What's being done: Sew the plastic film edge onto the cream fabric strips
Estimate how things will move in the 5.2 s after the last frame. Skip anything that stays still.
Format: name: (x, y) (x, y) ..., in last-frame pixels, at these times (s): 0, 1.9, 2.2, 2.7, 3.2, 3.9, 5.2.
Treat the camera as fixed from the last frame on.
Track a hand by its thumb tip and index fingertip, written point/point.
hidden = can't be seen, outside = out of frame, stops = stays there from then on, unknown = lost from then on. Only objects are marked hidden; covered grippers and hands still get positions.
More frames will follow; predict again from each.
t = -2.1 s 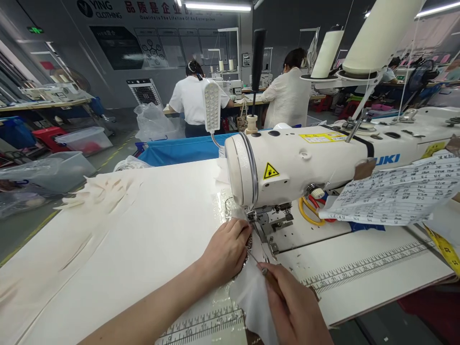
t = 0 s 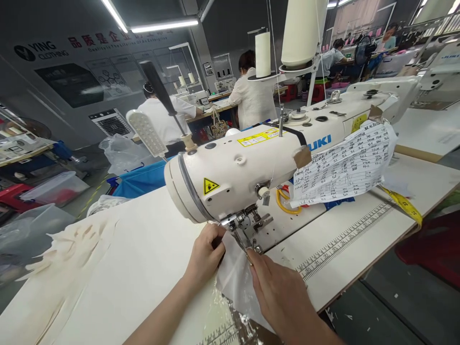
wooden-handled awl: (249, 255) hidden (272, 304) (263, 292) (253, 274) (280, 277) (287, 274)
sheer cream fabric strip: (237, 276) (257, 301) (257, 299) (252, 285) (242, 276) (244, 263) (217, 236)
left hand: (218, 242)/(225, 242) (238, 267)/(242, 241) (240, 274)/(244, 244) (242, 275)/(244, 245) (229, 255)/(235, 235) (242, 269)/(243, 244) (246, 277)/(246, 248)

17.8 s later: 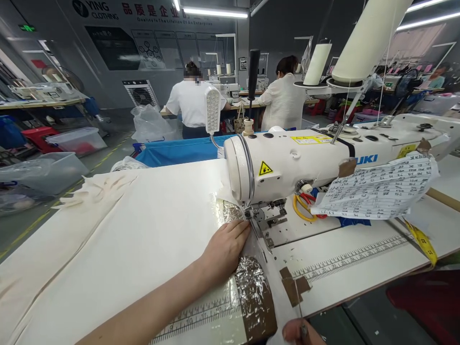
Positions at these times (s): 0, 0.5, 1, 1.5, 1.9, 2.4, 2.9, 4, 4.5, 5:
wooden-handled awl: hidden hidden hidden (272, 264) (265, 262) (255, 285) (265, 248) stops
sheer cream fabric strip: (273, 283) (275, 293) (264, 296) (256, 288) (249, 281) (245, 277) (247, 259) stops
left hand: (236, 240)/(252, 226) (237, 234)/(251, 225) (239, 230)/(250, 223) (241, 233)/(251, 228) (242, 234)/(250, 225) (243, 222)/(246, 226) (244, 221)/(245, 227) (244, 221)/(245, 225) (244, 221)/(246, 224) (240, 220)/(242, 224)

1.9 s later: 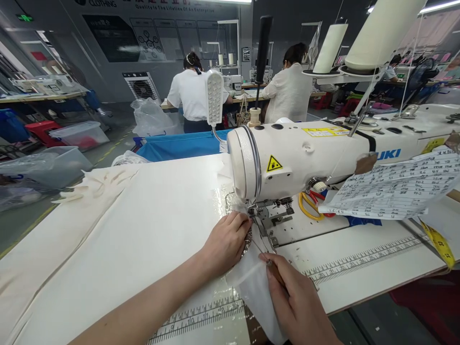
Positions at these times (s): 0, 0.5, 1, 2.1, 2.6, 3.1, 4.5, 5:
wooden-handled awl: (270, 264) (260, 289) (270, 248) (269, 245) (268, 245) (268, 245) hidden (283, 292)
sheer cream fabric strip: (253, 283) (249, 279) (250, 259) (251, 261) (252, 260) (251, 260) (263, 290) (265, 285)
left hand: (245, 233)/(253, 223) (247, 220)/(250, 224) (248, 219)/(249, 225) (248, 219)/(249, 224) (247, 220)/(250, 222) (244, 218)/(245, 222) (250, 245)/(258, 228) (252, 249)/(259, 226)
right hand: (272, 275)/(261, 258) (263, 292)/(251, 270) (275, 253)/(266, 241) stops

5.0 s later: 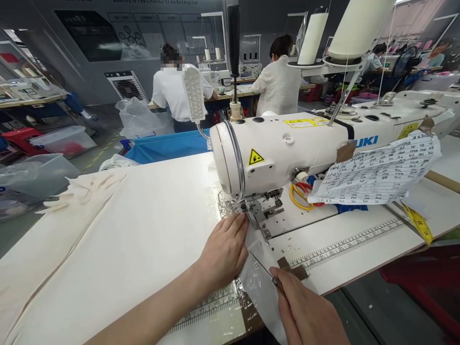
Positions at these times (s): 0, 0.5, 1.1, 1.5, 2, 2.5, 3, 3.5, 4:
wooden-handled awl: (275, 281) (270, 272) (261, 257) (260, 258) (287, 264) (297, 260) (296, 259) (297, 259) (260, 263)
sheer cream fabric strip: (259, 276) (260, 271) (254, 258) (244, 257) (253, 251) (233, 215) (230, 213) (227, 206) (223, 197)
left hand: (245, 243)/(251, 220) (249, 253)/(255, 228) (246, 243)/(252, 223) (233, 227)/(243, 215) (250, 248)/(253, 227) (251, 252)/(254, 229) (252, 253)/(255, 228) (252, 253)/(254, 227) (246, 238)/(249, 221)
right hand: (284, 294)/(269, 270) (280, 284)/(264, 263) (271, 266)/(256, 252) (263, 266)/(252, 253) (285, 270)/(275, 257) (288, 261)/(282, 254) (288, 261)/(282, 256) (287, 262)/(281, 251) (256, 261)/(245, 249)

